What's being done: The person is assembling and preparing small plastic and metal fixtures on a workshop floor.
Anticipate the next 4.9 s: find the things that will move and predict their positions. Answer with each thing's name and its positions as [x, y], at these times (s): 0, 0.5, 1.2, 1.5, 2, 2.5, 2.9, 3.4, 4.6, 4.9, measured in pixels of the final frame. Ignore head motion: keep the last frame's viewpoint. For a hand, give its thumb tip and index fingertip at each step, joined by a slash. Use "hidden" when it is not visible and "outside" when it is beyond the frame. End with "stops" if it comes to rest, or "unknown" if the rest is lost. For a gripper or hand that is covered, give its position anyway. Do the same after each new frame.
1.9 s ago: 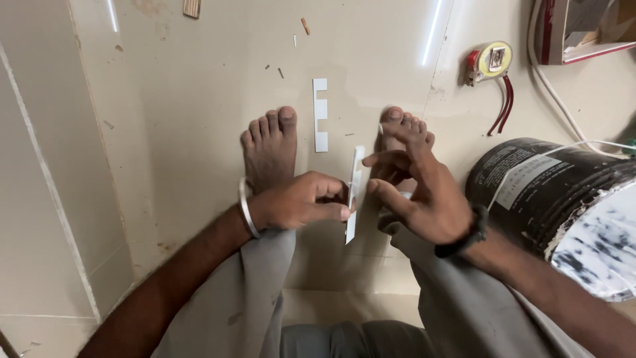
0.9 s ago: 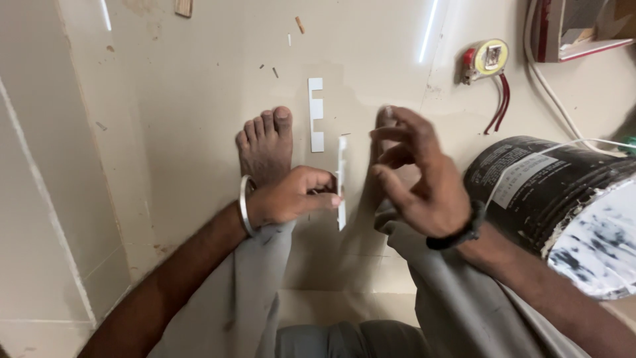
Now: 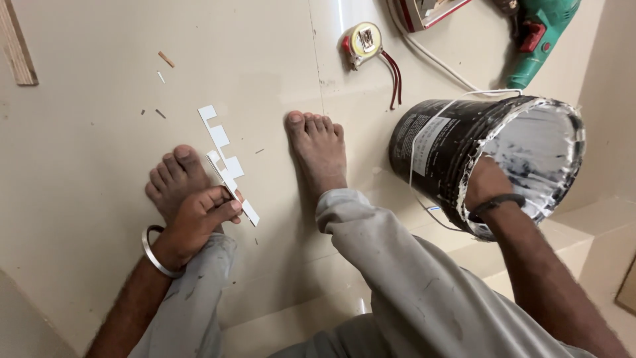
white notched strip with metal backing: [233, 189] [230, 188] [232, 189] [224, 187] [221, 190] [217, 190] [219, 189] [192, 183] [206, 189] [207, 187]
white notched plastic strip: [220, 140] [220, 140] [220, 140] [220, 140] [220, 140] [220, 140] [220, 140] [215, 135] [227, 174] [227, 173]
left hand: [238, 204]/[244, 204] [235, 203]/[241, 205] [234, 204]/[242, 203] [223, 203]/[236, 203] [220, 204]/[233, 204] [216, 205]/[229, 203] [217, 205]/[230, 204] [191, 193]/[207, 189] [203, 195]/[220, 196] [203, 194]/[222, 193]
right hand: [333, 153]/[334, 139] [299, 137]/[293, 119] [289, 143]/[283, 122] [319, 223]/[258, 217] [285, 238]/[235, 211] [285, 236]/[255, 220] [260, 194]/[242, 171] [230, 174]/[208, 146] [238, 226]/[217, 194] [236, 223]/[215, 192]

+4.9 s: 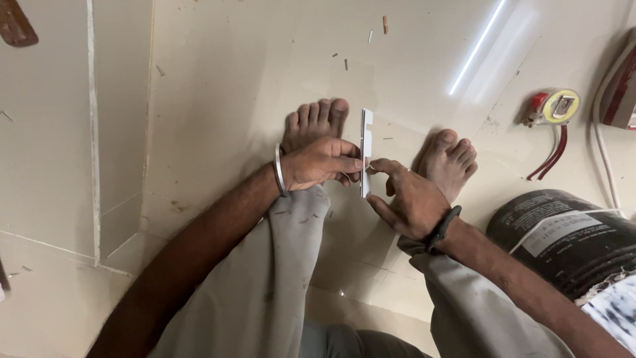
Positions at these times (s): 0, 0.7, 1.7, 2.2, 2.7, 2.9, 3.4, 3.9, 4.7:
white notched strip with metal backing: [363, 154] [364, 153] [371, 164] [371, 167] [373, 168] [374, 167] [373, 167] [374, 167] [364, 165]
left hand: [360, 158]/[367, 166] [362, 159]/[366, 167] [367, 180]/[338, 113] [365, 186]/[336, 113] [367, 184]/[337, 116] [367, 182]/[335, 114] [369, 181]/[335, 113] [370, 183]/[367, 144] [351, 160]/[374, 163]
right hand: [372, 200]/[376, 164] [368, 200]/[370, 164] [380, 161]/[413, 118] [384, 148]/[407, 110] [401, 130]/[396, 120] [403, 129]/[397, 123] [400, 129]/[399, 120] [405, 127]/[406, 118] [379, 165]/[409, 101]

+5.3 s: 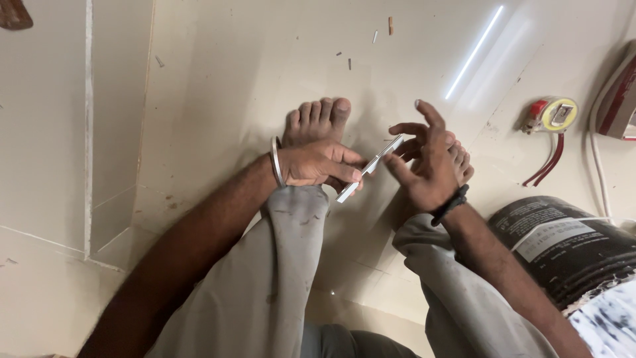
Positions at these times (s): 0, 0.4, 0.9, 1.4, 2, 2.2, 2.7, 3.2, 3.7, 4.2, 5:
white notched strip with metal backing: [370, 168] [370, 171] [370, 168] [373, 151] [373, 145] [372, 144] [369, 141] [372, 140] [374, 137] [362, 127] [365, 129]
left hand: [358, 165]/[377, 169] [360, 166]/[378, 172] [360, 166]/[378, 171] [368, 170]/[377, 152] [368, 157]/[377, 152] [367, 157]/[377, 152] [364, 154]/[373, 150] [365, 150]/[374, 144] [366, 147]/[373, 144] [357, 141]/[364, 139] [360, 136]/[363, 131]
right hand: [385, 161]/[418, 105] [405, 153]/[423, 106] [406, 154]/[426, 105] [422, 158]/[439, 114] [443, 175]/[454, 164] [440, 147]/[446, 142] [434, 147]/[446, 137] [439, 145]/[449, 135] [453, 150]/[469, 133] outside outside

